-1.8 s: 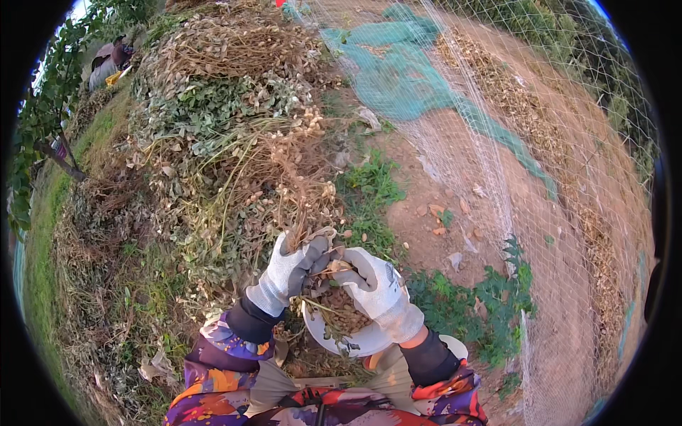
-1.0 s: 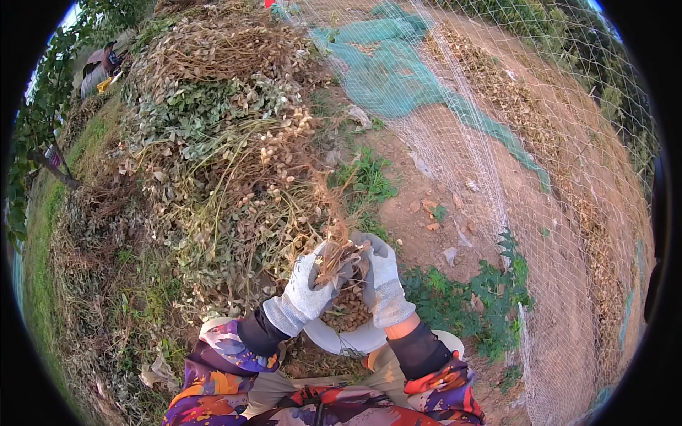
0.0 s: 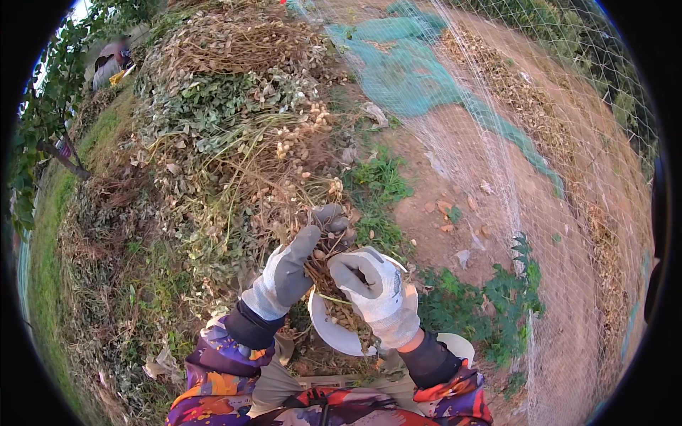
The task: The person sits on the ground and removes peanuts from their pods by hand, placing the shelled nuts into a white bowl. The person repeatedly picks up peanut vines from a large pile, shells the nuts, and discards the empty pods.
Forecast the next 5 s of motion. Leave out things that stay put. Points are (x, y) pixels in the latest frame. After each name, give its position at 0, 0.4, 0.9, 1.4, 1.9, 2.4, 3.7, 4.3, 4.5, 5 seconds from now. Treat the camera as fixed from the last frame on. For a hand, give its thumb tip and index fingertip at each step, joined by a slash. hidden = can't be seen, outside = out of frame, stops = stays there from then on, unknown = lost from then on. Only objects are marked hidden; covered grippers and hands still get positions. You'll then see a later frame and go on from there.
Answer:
white bucket of peanuts: (354, 314) (354, 314) (354, 307) (357, 308) (349, 310) (351, 309) (369, 279) (375, 283) (382, 287) (384, 282)
dry leafy peanut vine: (320, 261) (326, 262) (288, 229) (276, 221) (190, 259) (80, 362) hidden hidden hidden hidden
loose peanut pod: (413, 242) (413, 242) (413, 242) (413, 242) (413, 242) (413, 242) (413, 242) (413, 242) (421, 242) (431, 220)
left hand: (307, 226)/(336, 212) (342, 244)/(350, 246) (205, 186)/(223, 194) (192, 194)/(203, 195) (173, 274)/(160, 261) (78, 380)/(75, 376) (374, 238)/(375, 237) (401, 233)/(403, 227) (414, 248)/(417, 248) (428, 224)/(434, 217)
right hand: (338, 280)/(336, 263) (339, 281)/(349, 275) (356, 313)/(365, 301) (329, 316)/(323, 303) (342, 294)/(350, 283) (354, 294)/(360, 286) (351, 320)/(354, 307) (364, 319)/(370, 310) (372, 318)/(378, 311) (374, 315)/(382, 312)

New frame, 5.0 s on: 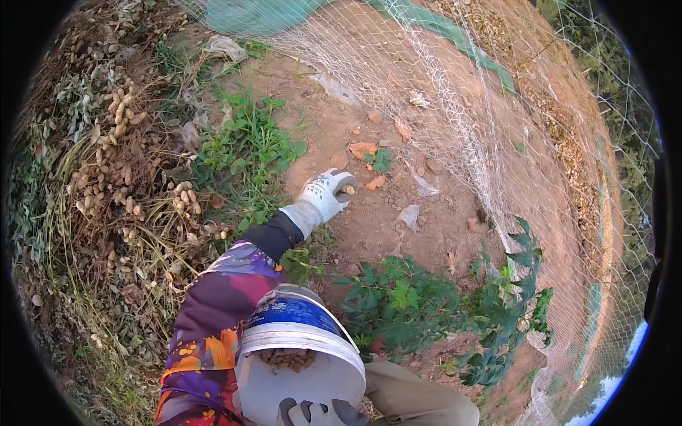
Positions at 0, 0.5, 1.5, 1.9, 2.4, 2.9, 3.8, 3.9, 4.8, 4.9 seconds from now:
white bucket of peanuts: (298, 362) (273, 393) (278, 382) (282, 410) stops
yellow-stemmed peanut vine: hidden hidden (127, 267) (149, 353) outside (189, 420) (179, 408) (181, 407) (203, 393) (206, 393)
left hand: (346, 198)/(352, 183) (295, 381)/(324, 358) (116, 256)/(105, 234) (168, 354)/(164, 334) outside/(150, 411) (199, 398)/(166, 370) (218, 404)/(189, 368) (219, 401)/(193, 369) (228, 403)/(202, 368) (226, 398)/(201, 365)
right hand: (302, 423)/(311, 418) outside (236, 422)/(224, 406) outside/(223, 425) outside outside/(193, 404) outside/(207, 412) outside/(205, 409) (250, 409)/(228, 368) (251, 406)/(223, 369)

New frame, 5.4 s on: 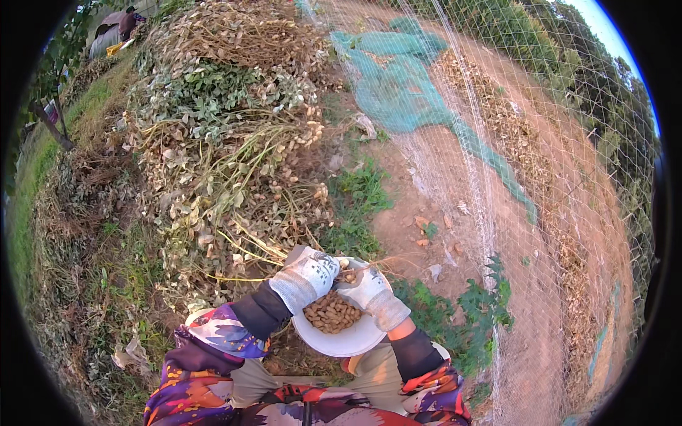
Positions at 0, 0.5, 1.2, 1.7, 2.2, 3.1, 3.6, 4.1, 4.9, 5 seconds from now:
yellow-stemmed peanut vine: (314, 273) (318, 273) (317, 287) (318, 280) (314, 280) (314, 285) (315, 285) (311, 299) (309, 269) (310, 265)
left hand: (328, 276)/(330, 269) (337, 277)/(339, 265) (327, 297)/(327, 298) (337, 302)/(334, 283) (346, 297)/(337, 283) (340, 306)/(325, 297) (336, 303)/(328, 296) (322, 317)/(320, 314) (340, 280)/(332, 271) (337, 270)/(334, 259)
right hand: (335, 286)/(335, 263) (339, 279)/(342, 263) (344, 307)/(340, 283) (340, 298)/(338, 276) (343, 292)/(343, 273) (348, 283)/(351, 275) (358, 280)/(349, 266) (338, 303)/(330, 292) (376, 263)/(380, 250) (367, 277)/(370, 263)

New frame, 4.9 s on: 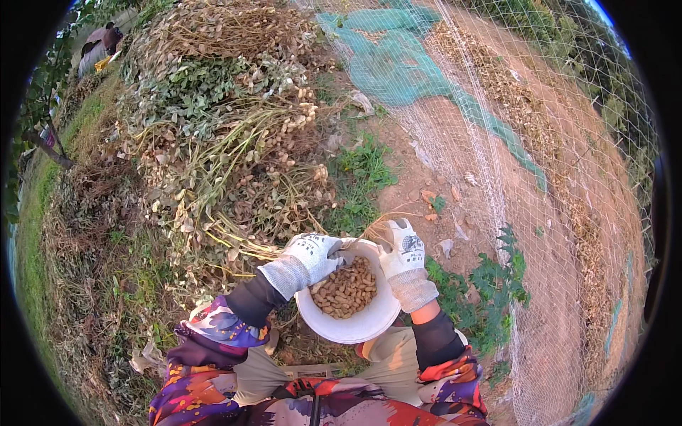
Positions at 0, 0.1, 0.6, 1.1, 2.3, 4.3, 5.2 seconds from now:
yellow-stemmed peanut vine: (309, 253) (310, 249) (314, 239) (310, 249) (320, 262) (175, 232) (60, 356)
left hand: (342, 263)/(334, 254) (338, 252)/(334, 241) (333, 235)/(337, 222) (341, 261)/(340, 248) (327, 292)/(339, 251) (164, 221)/(173, 214) (103, 364)/(90, 355)
right hand: (378, 242)/(382, 228) (371, 257)/(373, 242) (339, 264)/(324, 249) (338, 282)/(342, 280) (354, 266)/(340, 247) (361, 277)/(362, 258) (331, 286)/(329, 265)

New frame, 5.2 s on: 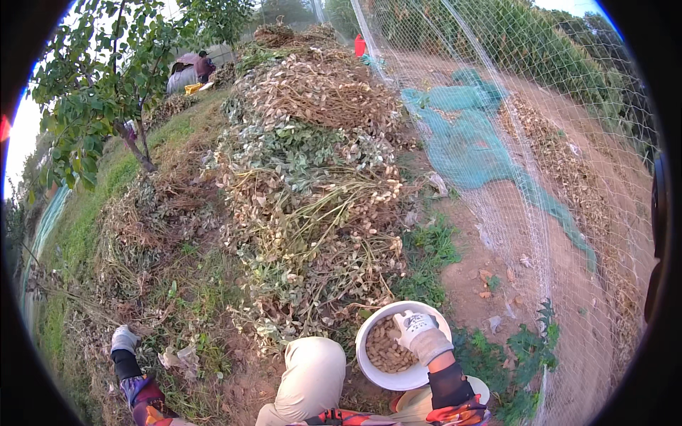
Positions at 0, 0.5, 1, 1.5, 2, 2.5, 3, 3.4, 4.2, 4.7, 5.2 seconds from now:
green-stemmed peanut vine with long root: (341, 200) (341, 200) (353, 225) (346, 241) (357, 228) (332, 201) (362, 233) (389, 257) (387, 274) (394, 273) (397, 288)
left hand: (135, 339)/(125, 326) (337, 226)/(313, 187) (319, 277)/(314, 271) (298, 293)/(285, 274) (368, 244)/(374, 214) (338, 199)/(338, 179) (380, 228)/(390, 214) (401, 267)/(409, 244) (397, 278)/(401, 271) (404, 276)/(404, 267) (386, 302)/(395, 277)
right hand: (393, 338)/(395, 321) (396, 336)/(402, 325) (396, 335)/(397, 328) (392, 340)/(393, 332) (385, 340)/(388, 331) (390, 345)/(392, 332) (399, 311)/(417, 280) (439, 292)/(462, 263) (407, 313)/(405, 288) (380, 304)/(380, 299) (408, 297)/(404, 283)

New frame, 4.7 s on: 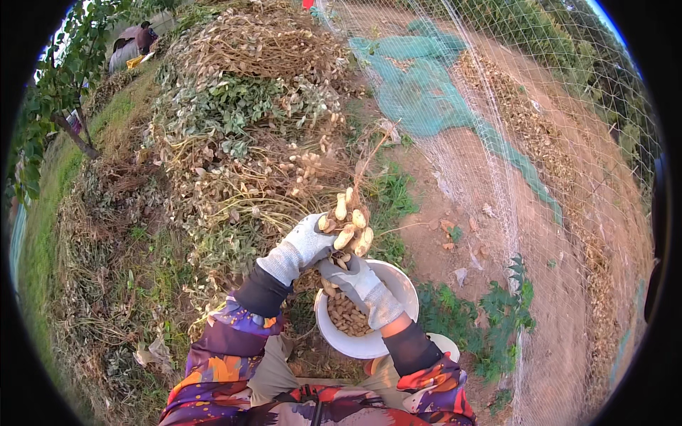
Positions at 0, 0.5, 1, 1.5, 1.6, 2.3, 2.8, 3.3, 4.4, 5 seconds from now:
green-stemmed peanut vine with long root: (339, 232) (344, 248) (351, 258) (341, 256) (345, 254) (349, 261) (352, 271) (347, 282) (344, 304) (346, 298)
left hand: (349, 237)/(349, 226) (333, 268)/(340, 238) (340, 282)/(351, 247) (327, 266)/(344, 233) (323, 260)/(341, 228) (337, 272)/(351, 239) (344, 286)/(351, 258) (339, 289)/(342, 278) (320, 310)/(329, 297) (321, 309)/(330, 297)
right hand: (326, 271)/(326, 265) (356, 262)/(350, 245) (358, 282)/(353, 255) (362, 272)/(348, 250) (362, 265)/(351, 244) (346, 283)/(345, 270) (357, 292)/(343, 284) (382, 287)/(366, 274) (368, 311)/(359, 289) (382, 297)/(360, 274)

